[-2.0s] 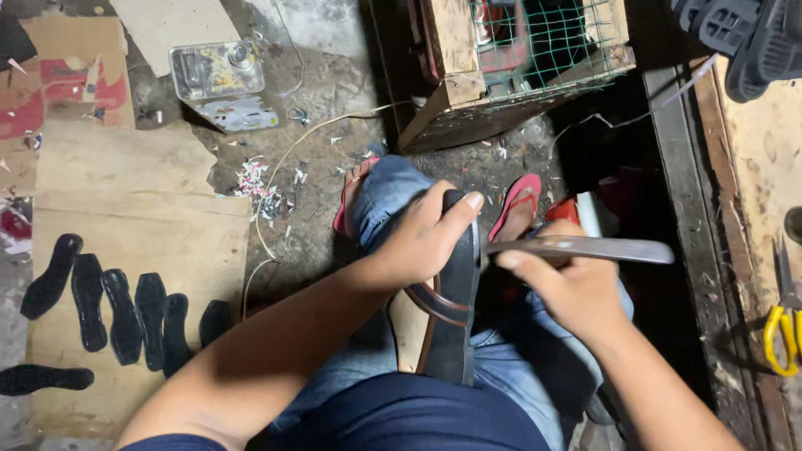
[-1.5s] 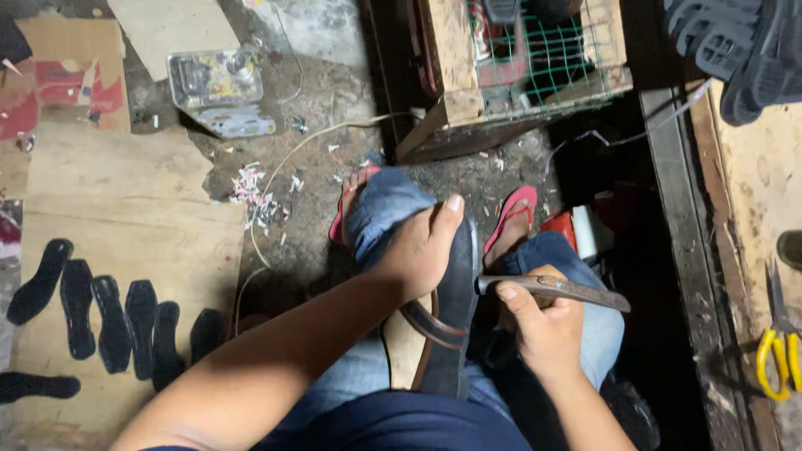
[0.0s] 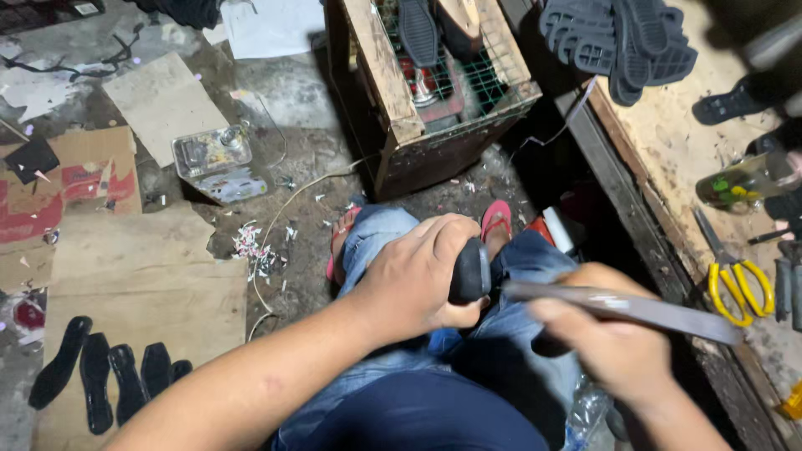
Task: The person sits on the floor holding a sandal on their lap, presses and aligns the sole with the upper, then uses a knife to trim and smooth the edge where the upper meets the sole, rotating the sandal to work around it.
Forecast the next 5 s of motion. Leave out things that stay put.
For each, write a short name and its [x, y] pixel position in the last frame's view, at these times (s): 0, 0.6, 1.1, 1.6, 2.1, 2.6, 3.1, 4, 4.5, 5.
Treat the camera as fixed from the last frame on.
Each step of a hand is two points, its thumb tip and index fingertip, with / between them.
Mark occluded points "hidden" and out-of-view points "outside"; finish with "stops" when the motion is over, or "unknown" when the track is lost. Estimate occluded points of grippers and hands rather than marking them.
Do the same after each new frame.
black strapped shoe on wooden last: [466, 276] [480, 330] [454, 325] [451, 315] [455, 334] [452, 327] [442, 321] [441, 323] [433, 323] [450, 340]
cobbler's hammer with wooden handle: [608, 306] [588, 411] [569, 381] [560, 333] [569, 374] [549, 329] [510, 287] [509, 267] [534, 277] [620, 375]
left hand: [479, 302]/[475, 229] [476, 380]/[500, 305] [477, 389]/[491, 338] [476, 373]/[492, 334] [444, 279]/[429, 256] [452, 279]/[434, 254] [446, 269]/[430, 254] [441, 268]/[428, 257] [412, 255]/[417, 260] [443, 295]/[415, 267]
right hand: [532, 304]/[544, 315] [534, 398]/[561, 390] [526, 393]/[538, 393] [508, 353]/[520, 355] [520, 391]/[537, 392] [503, 355]/[519, 354] [482, 335]/[506, 322] [465, 305]/[482, 300] [442, 316]/[458, 289] [565, 362]/[567, 362]

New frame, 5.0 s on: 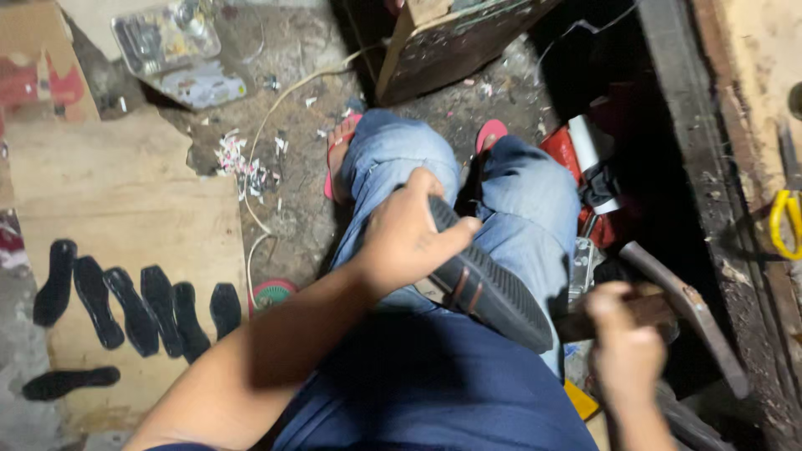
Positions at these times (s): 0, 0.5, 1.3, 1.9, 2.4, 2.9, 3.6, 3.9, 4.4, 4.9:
black strapped shoe on wooden last: [474, 276] [500, 204] [508, 205] [507, 205] [511, 207] [509, 200] [507, 203] [503, 201] stops
cobbler's hammer with wooden handle: [652, 309] [671, 265] [540, 233] [633, 289] [789, 319] outside [560, 276] [731, 429] [610, 284] [659, 264]
left hand: [467, 227]/[434, 194] [459, 186]/[449, 164] [464, 181]/[454, 162] [457, 179]/[448, 163] [468, 234]/[471, 180] [466, 226]/[471, 181] [514, 203]/[556, 170] [506, 203]/[553, 169] [496, 206]/[550, 171] [492, 212]/[550, 172]
right hand: [592, 295]/[592, 293] [616, 328]/[611, 307] [530, 288]/[550, 243] [539, 300]/[571, 285] [663, 325]/[654, 294] [727, 405]/[679, 349] [555, 314]/[576, 298] [580, 333]/[575, 325] [587, 310]/[597, 295] [601, 304]/[599, 308]

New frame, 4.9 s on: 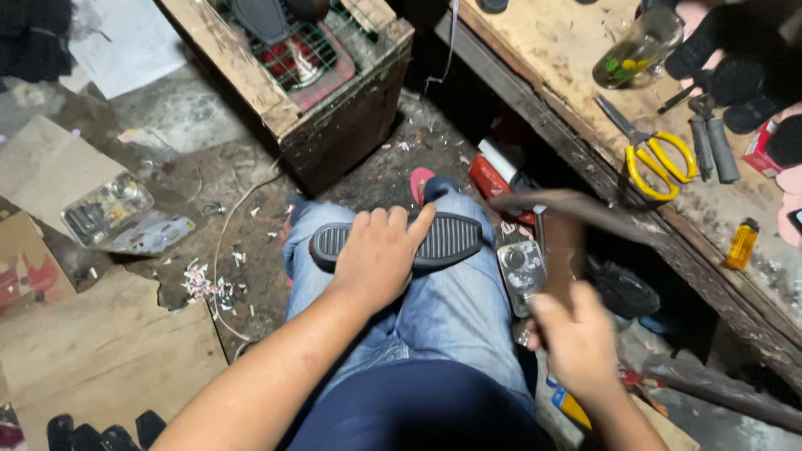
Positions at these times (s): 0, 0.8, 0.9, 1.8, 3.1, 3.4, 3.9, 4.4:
black strapped shoe on wooden last: [399, 242] [400, 240] [400, 237] [401, 240] [396, 300] [385, 297] [394, 295] [386, 295]
cobbler's hammer with wooden handle: [563, 244] [452, 262] [473, 245] [434, 248] [519, 293] [498, 269] [488, 259] [478, 236]
left hand: [397, 253]/[428, 204] [356, 243]/[346, 221] [358, 240]/[347, 219] [366, 273]/[350, 219] [377, 244]/[382, 242] [372, 242]/[380, 239] [375, 235]/[388, 237] [373, 237]/[386, 239]
right hand: [530, 299]/[535, 303] [455, 306]/[474, 298] [474, 316]/[487, 311] [445, 318]/[452, 308] [487, 307]/[499, 304] [463, 295]/[478, 290] [454, 273]/[470, 266] [447, 263]/[465, 254]

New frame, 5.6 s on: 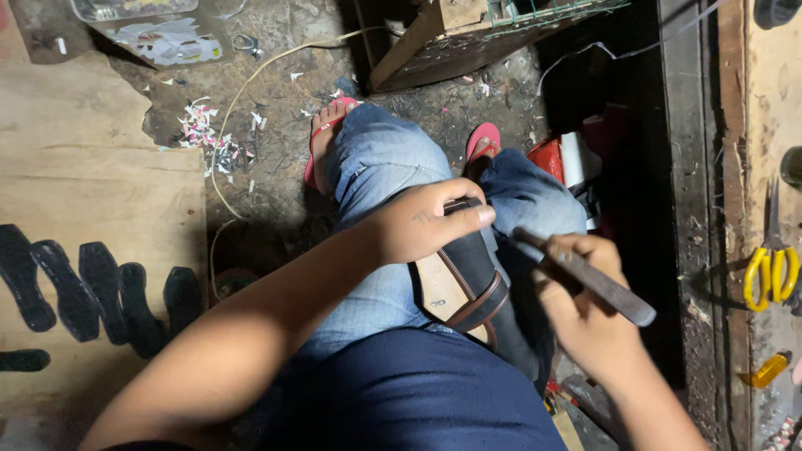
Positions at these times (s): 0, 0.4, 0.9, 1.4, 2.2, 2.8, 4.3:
black strapped shoe on wooden last: [474, 294] [423, 212] [389, 258] [392, 267] [396, 268] [399, 263] [400, 261]
cobbler's hammer with wooden handle: [579, 272] [603, 334] [531, 293] [515, 300] [535, 281] [531, 252] [538, 237]
left hand: [485, 218]/[485, 215] [452, 125]/[460, 108] [474, 189]/[438, 187] [477, 191]/[441, 193] [479, 195]/[442, 192] [477, 188]/[434, 188] [471, 170]/[434, 182]
right hand: [539, 277]/[559, 246] [554, 316]/[564, 300] [498, 308]/[500, 254] [473, 291]/[475, 253] [491, 267]/[492, 233] [489, 243]/[475, 218] [497, 221]/[489, 203]

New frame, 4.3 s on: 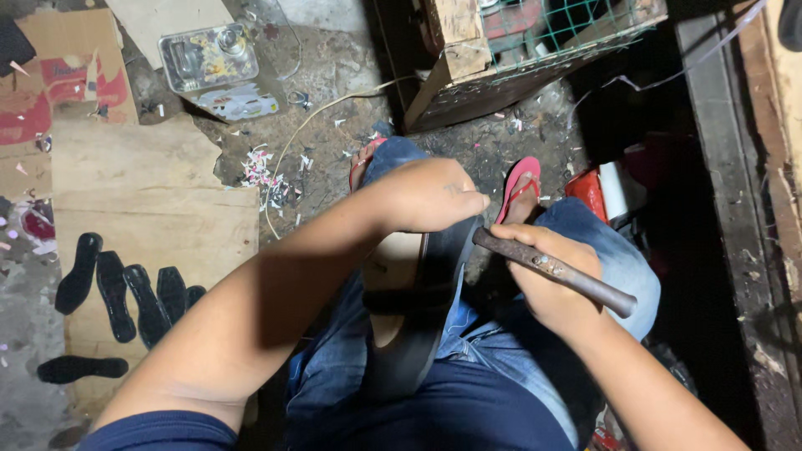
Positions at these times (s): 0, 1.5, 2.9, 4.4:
black strapped shoe on wooden last: [416, 288] [458, 331] [465, 420] [477, 374]
cobbler's hammer with wooden handle: [549, 267] [580, 440] outside [605, 448]
left hand: [483, 202]/[451, 213] [479, 357]/[517, 298] outside/[510, 405] [491, 397]/[533, 350]
right hand: [507, 251]/[498, 233] [517, 369]/[545, 346] outside/[524, 431] [551, 416]/[548, 377]

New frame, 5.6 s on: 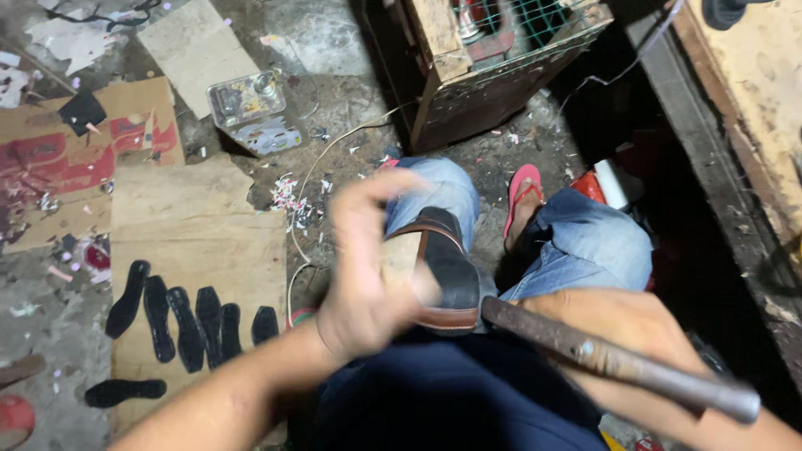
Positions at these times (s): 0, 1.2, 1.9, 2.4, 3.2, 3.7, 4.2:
black strapped shoe on wooden last: [432, 269] [443, 172] [446, 174] [446, 170] [451, 173] [459, 182] [486, 256]
cobbler's hammer with wooden handle: [595, 355] [540, 287] [550, 276] [537, 263] [528, 260] [550, 247] [584, 327]
left hand: [431, 265]/[395, 190] [422, 195]/[450, 182] [429, 195]/[455, 182] [424, 195]/[449, 180] [426, 203]/[450, 176] [431, 210]/[451, 185] [470, 183]/[456, 140]
right hand: [548, 359]/[523, 327] [487, 278]/[489, 247] [499, 270]/[499, 240] [489, 260]/[487, 237] [483, 258]/[481, 238] [507, 243]/[516, 245] [545, 335]/[569, 309]

